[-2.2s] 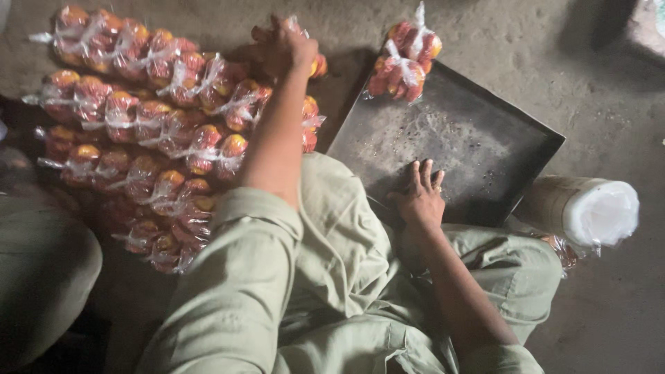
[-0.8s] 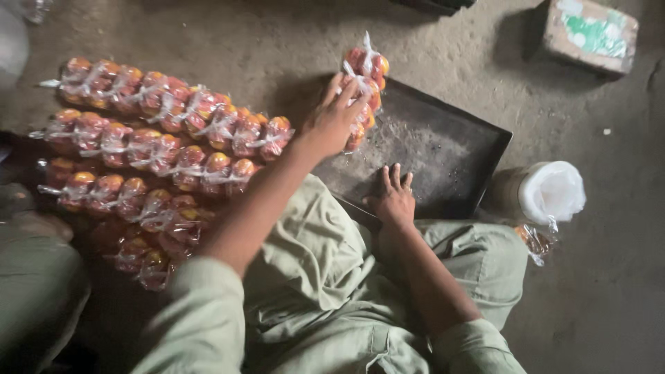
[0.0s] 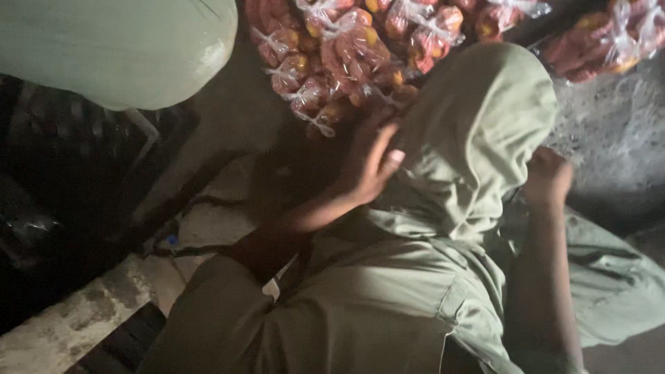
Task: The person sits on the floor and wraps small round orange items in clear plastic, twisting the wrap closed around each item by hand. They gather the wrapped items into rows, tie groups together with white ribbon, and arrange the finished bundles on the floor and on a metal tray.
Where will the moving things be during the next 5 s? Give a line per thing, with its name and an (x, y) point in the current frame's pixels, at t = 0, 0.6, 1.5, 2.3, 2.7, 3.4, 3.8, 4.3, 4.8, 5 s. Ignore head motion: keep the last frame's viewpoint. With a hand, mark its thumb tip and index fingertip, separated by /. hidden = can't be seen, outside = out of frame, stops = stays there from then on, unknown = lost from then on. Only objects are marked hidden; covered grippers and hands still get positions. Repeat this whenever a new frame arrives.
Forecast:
plastic-wrapped bundle of orange items: outside outside outside (557, 87) (545, 91) (573, 78) (574, 68) stops
plastic-wrapped bundle of orange items: (369, 78) (369, 78) (369, 78) (369, 78) (369, 78) (369, 78) (369, 78) (349, 69) (360, 75) (365, 80)
left hand: (400, 150)/(397, 115) (389, 28)/outside (519, 3)/outside (553, 99)/(585, 89) (551, 103)/(559, 100) (555, 111)/(561, 99) (421, 158)/(422, 123) (328, 133)/(303, 91) (326, 119)/(306, 76) (334, 120)/(313, 87)
right hand: (526, 155)/(529, 148) (527, 158)/(525, 154) (511, 137)/(516, 123) (497, 155)/(496, 148) (542, 138)/(584, 122) (543, 118)/(555, 110) (554, 135)/(559, 123) (354, 105)/(334, 87) (352, 109)/(346, 101) (351, 110)/(346, 100)

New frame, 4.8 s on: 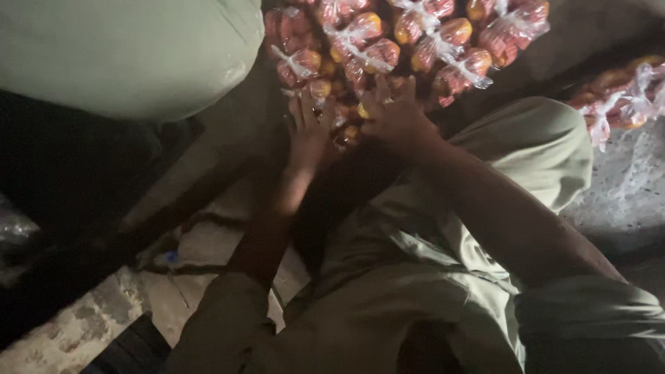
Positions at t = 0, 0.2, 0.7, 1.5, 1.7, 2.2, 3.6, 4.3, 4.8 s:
plastic-wrapped bundle of orange items: (384, 99) (388, 104) (391, 99) (627, 190) (588, 225) outside outside stops
plastic-wrapped bundle of orange items: (324, 112) (329, 116) (331, 108) (340, 108) (375, 89) outside (604, 171) outside outside
left hand: (345, 137)/(330, 95) (354, 140)/(337, 107) (349, 135)/(339, 94) (350, 136)/(355, 94) (393, 118)/(392, 77) (607, 213)/outside (556, 157)/(603, 153) outside outside
right hand: (373, 132)/(368, 123) (372, 132)/(368, 122) (368, 121)/(365, 95) (608, 211)/outside (582, 231)/(640, 226) outside outside (611, 177)/(621, 175) (657, 221)/outside

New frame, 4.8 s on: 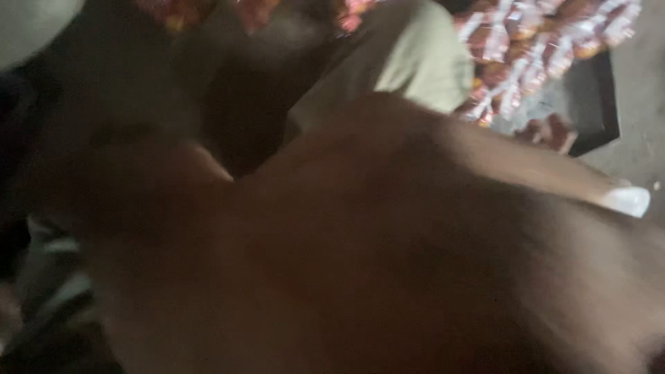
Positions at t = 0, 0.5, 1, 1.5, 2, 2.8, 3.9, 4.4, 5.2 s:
plastic-wrapped bundle of orange items: outside outside outside outside outside (593, 95) (599, 78) stops
plastic-wrapped bundle of orange items: outside outside outside outside outside (510, 134) (498, 120) (540, 114) (535, 119)
left hand: (420, 347)/(434, 312) outside outside outside outside (502, 150)/(541, 149) (448, 175)/(461, 156) outside outside
right hand: (544, 124)/(566, 120) (366, 2)/outside outside outside outside (578, 106)/(615, 86) (525, 131)/(530, 120) (514, 82)/(521, 75) outside

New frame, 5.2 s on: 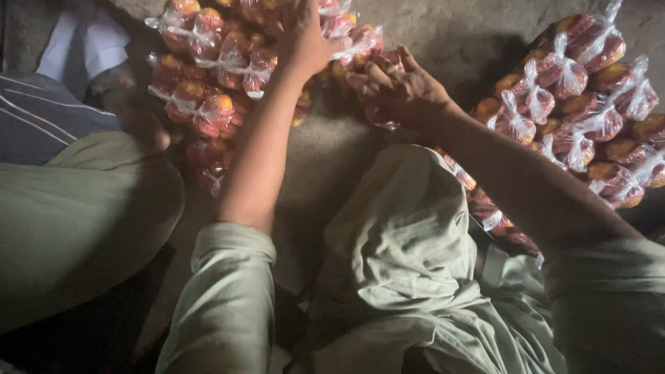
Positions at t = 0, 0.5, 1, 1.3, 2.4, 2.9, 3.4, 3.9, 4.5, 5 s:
plastic-wrapped bundle of orange items: (379, 88) (363, 72) (375, 78) (373, 79) (494, 271) (498, 280) (582, 233) (580, 218) (595, 216) (598, 210)
plastic-wrapped bundle of orange items: (322, 26) (296, 16) (305, 9) (306, 6) outside outside outside outside stops
left hand: (357, 40)/outside (324, 26)/outside (328, 43)/outside (339, 42)/outside (635, 139)/outside (623, 220)/outside (655, 206)/outside (480, 257)/(482, 242) (479, 236)/(476, 226) (475, 231)/(477, 222)
right hand: (366, 112)/(343, 78) (360, 109)/(324, 73) (358, 102)/(345, 77) (362, 105)/(342, 78) (501, 322)/(557, 302) (531, 348)/(598, 323) (591, 286)/(660, 262) (592, 270)/(640, 227) (574, 244)/(609, 219) (564, 232)/(589, 215)

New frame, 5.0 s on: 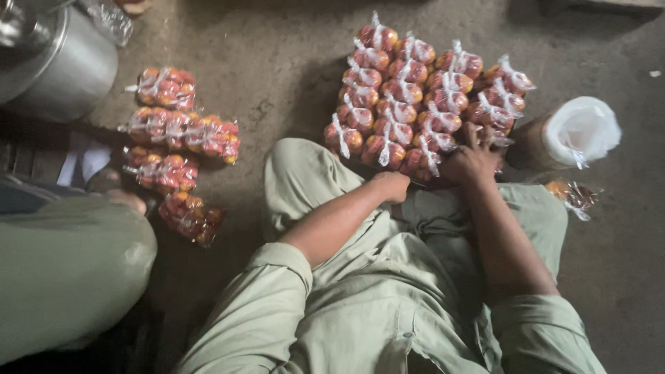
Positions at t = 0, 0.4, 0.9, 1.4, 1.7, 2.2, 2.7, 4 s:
plastic-wrapped bundle of orange items: (348, 129) (348, 129) (348, 129) (348, 129) (348, 129) (348, 129) (353, 131) (361, 150)
plastic-wrapped bundle of orange items: (431, 142) (431, 142) (431, 142) (431, 142) (431, 142) (444, 132) (444, 139) (444, 139)
plastic-wrapped bundle of orange items: (480, 143) (480, 152) (483, 140) (490, 134) (490, 140) (488, 136) (488, 137) hidden
left hand: (398, 194)/(400, 190) (404, 195)/(403, 192) (414, 191)/(412, 183) (426, 168)/(434, 148) (424, 186)/(442, 148) (414, 178)/(425, 161) (373, 173)/(372, 153) (187, 206)/(175, 196)
right hand: (442, 156)/(453, 139) (491, 137)/(503, 150) (504, 114)/(498, 122) (464, 149)/(476, 138) (455, 185)/(473, 170) (460, 169)/(480, 146) (441, 175)/(455, 153) (452, 198)/(459, 195)

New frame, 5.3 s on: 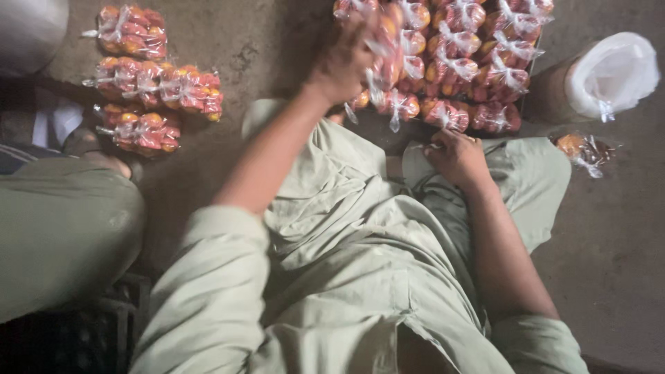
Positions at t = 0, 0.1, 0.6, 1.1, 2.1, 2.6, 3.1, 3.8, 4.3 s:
plastic-wrapped bundle of orange items: (379, 50) (380, 68) (381, 53) (369, 61) stops
plastic-wrapped bundle of orange items: (193, 91) (193, 91) (193, 91) (186, 97) (465, 63) (438, 68) stops
plastic-wrapped bundle of orange items: (140, 130) (140, 130) (140, 130) (140, 130) (140, 130) (140, 130) (152, 126) (161, 131) (546, 56)
left hand: (370, 71)/(378, 58) (375, 77)/(383, 69) (378, 83)/(379, 59) (204, 84)/(168, 67) (467, 87)/(477, 68) (391, 115)/(402, 79) (158, 126)/(143, 123) (186, 130)/(171, 117) (531, 87)/(550, 60)
right hand: (427, 152)/(435, 141) (429, 154)/(437, 143) (427, 156)/(435, 141) (418, 164)/(421, 153) (401, 180)/(405, 165) (398, 172)/(397, 162) (394, 168)/(398, 157) (389, 172)/(390, 164) (388, 180)/(393, 171)

